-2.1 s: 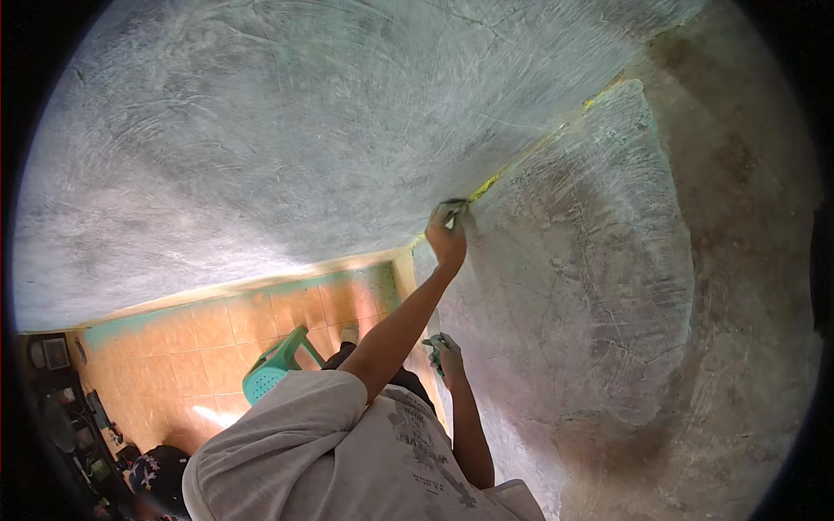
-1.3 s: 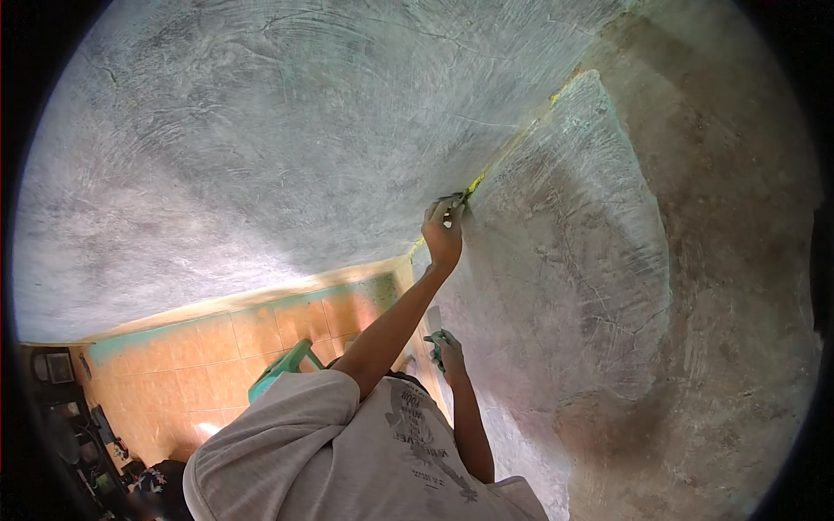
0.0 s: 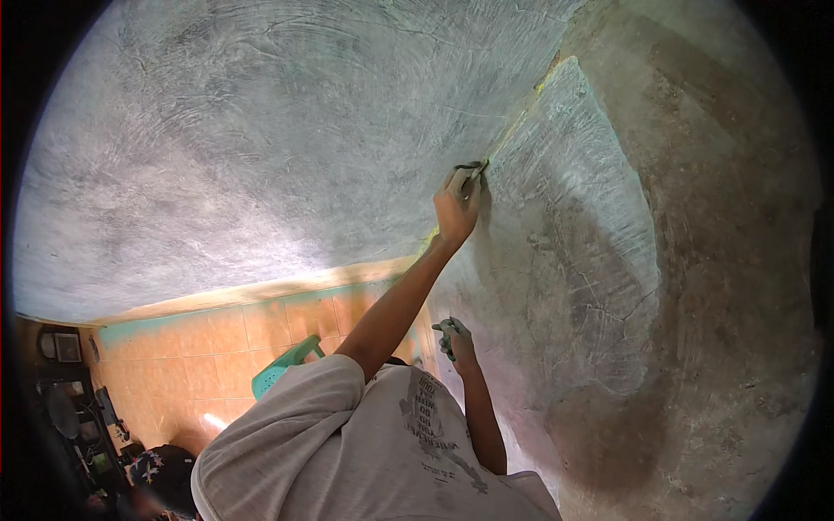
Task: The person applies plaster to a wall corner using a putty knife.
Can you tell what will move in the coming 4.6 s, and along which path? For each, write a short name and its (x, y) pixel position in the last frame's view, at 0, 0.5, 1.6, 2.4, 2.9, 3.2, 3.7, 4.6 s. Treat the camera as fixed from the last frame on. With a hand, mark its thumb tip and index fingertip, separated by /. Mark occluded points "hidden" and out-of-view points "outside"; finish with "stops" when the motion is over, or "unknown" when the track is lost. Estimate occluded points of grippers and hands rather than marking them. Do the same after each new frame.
folded gray sandpaper: (469, 168) (469, 171) (454, 187) (455, 183) (454, 189) (442, 206) (438, 211) (458, 188)
left hand: (473, 182)/(474, 174) (473, 181)/(474, 173) (459, 192)/(460, 186) (460, 191)/(463, 182) (457, 197)/(459, 191) (446, 210)/(448, 203) (442, 213)/(445, 208) (460, 199)/(460, 192)

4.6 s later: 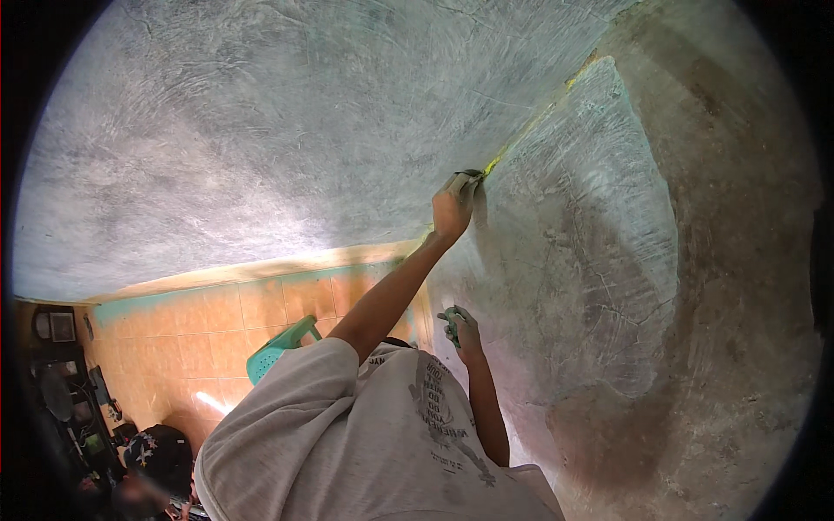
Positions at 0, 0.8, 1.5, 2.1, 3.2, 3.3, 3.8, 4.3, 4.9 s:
folded gray sandpaper: (470, 175) (368, 241) (358, 227) (369, 221) (386, 222) (392, 216) (461, 171) (460, 189) (424, 218)
green-handled putty knife: (448, 318) (455, 238) (439, 221) (441, 221) (440, 231) (439, 234) (431, 281) (447, 294) (455, 268)
left hand: (472, 186)/(472, 179) (369, 241)/(366, 235) (360, 227)/(351, 222) (371, 220)/(363, 215) (388, 221)/(382, 213) (396, 217)/(390, 210) (465, 186)/(464, 181) (460, 195)/(461, 187) (424, 219)/(423, 216)
right hand: (451, 314)/(447, 308) (454, 251)/(452, 237) (432, 225)/(441, 215) (437, 222)/(439, 215) (438, 231)/(445, 222) (438, 236)/(446, 227) (431, 285)/(434, 277) (443, 294)/(445, 285) (453, 274)/(454, 265)

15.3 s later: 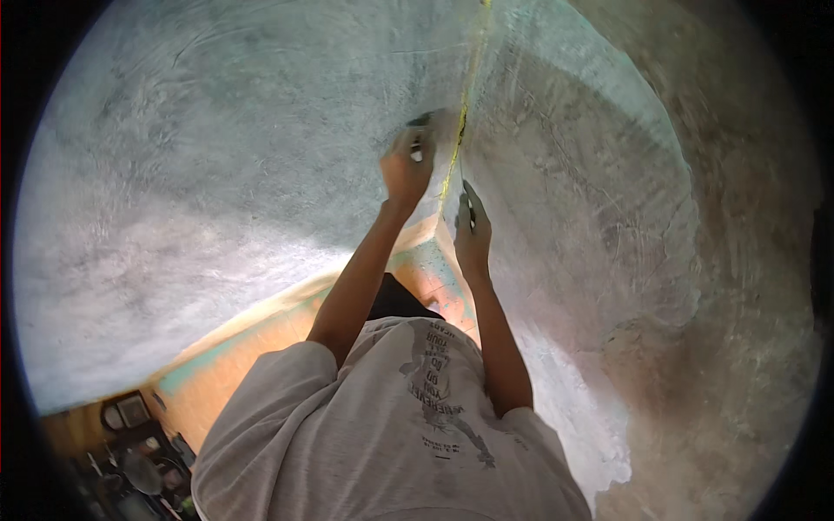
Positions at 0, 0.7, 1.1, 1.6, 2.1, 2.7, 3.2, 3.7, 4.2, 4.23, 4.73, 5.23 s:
folded gray sandpaper: (418, 121) (335, 175) (345, 176) (344, 176) (343, 175) (342, 175) (344, 176) (344, 171) (349, 166) stops
green-handled putty knife: (465, 193) (434, 160) (437, 164) (443, 160) (443, 165) (447, 174) (435, 153) (463, 146) (475, 144) (475, 142) (472, 136) (469, 139)
left hand: (428, 140)/(422, 137) (342, 176)/(337, 169) (350, 179)/(344, 169) (350, 181)/(344, 170) (350, 180)/(345, 170) (349, 179)/(345, 168) (350, 180)/(348, 170) (350, 177)/(344, 169) (356, 179)/(353, 167) stops
right hand: (460, 203)/(463, 187) (430, 165)/(445, 146) (433, 167)/(451, 152) (437, 163)/(453, 145) (438, 167)/(453, 149) (440, 177)/(449, 163) (422, 158)/(436, 143) (448, 154)/(457, 137) (465, 138)/(468, 138) (467, 136)/(468, 136) (473, 131)/(471, 127) (466, 131)/(466, 128)

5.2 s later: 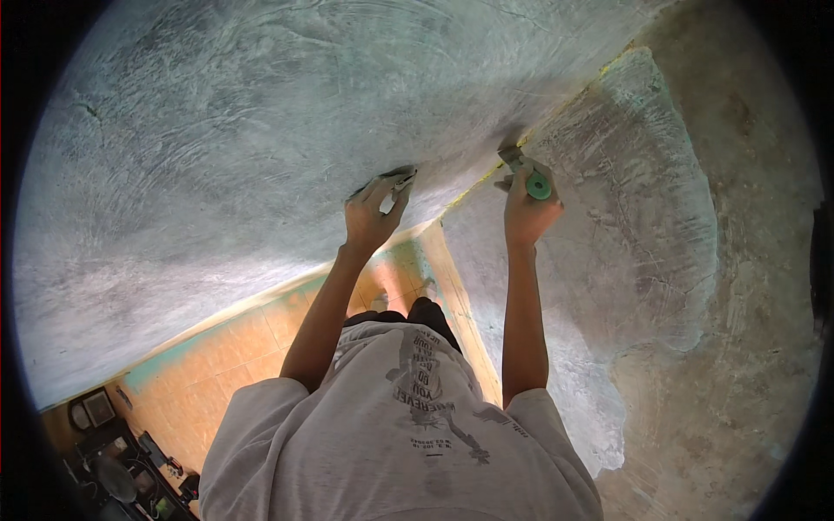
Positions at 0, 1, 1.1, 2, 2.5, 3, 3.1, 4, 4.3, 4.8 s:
right hand: (525, 165)/(523, 160) (520, 167)/(517, 165) (521, 166)/(518, 165) (523, 172)/(518, 168) (529, 169)/(523, 164) (520, 168)/(519, 166) (519, 169)/(517, 167) (515, 170)/(514, 167) stops

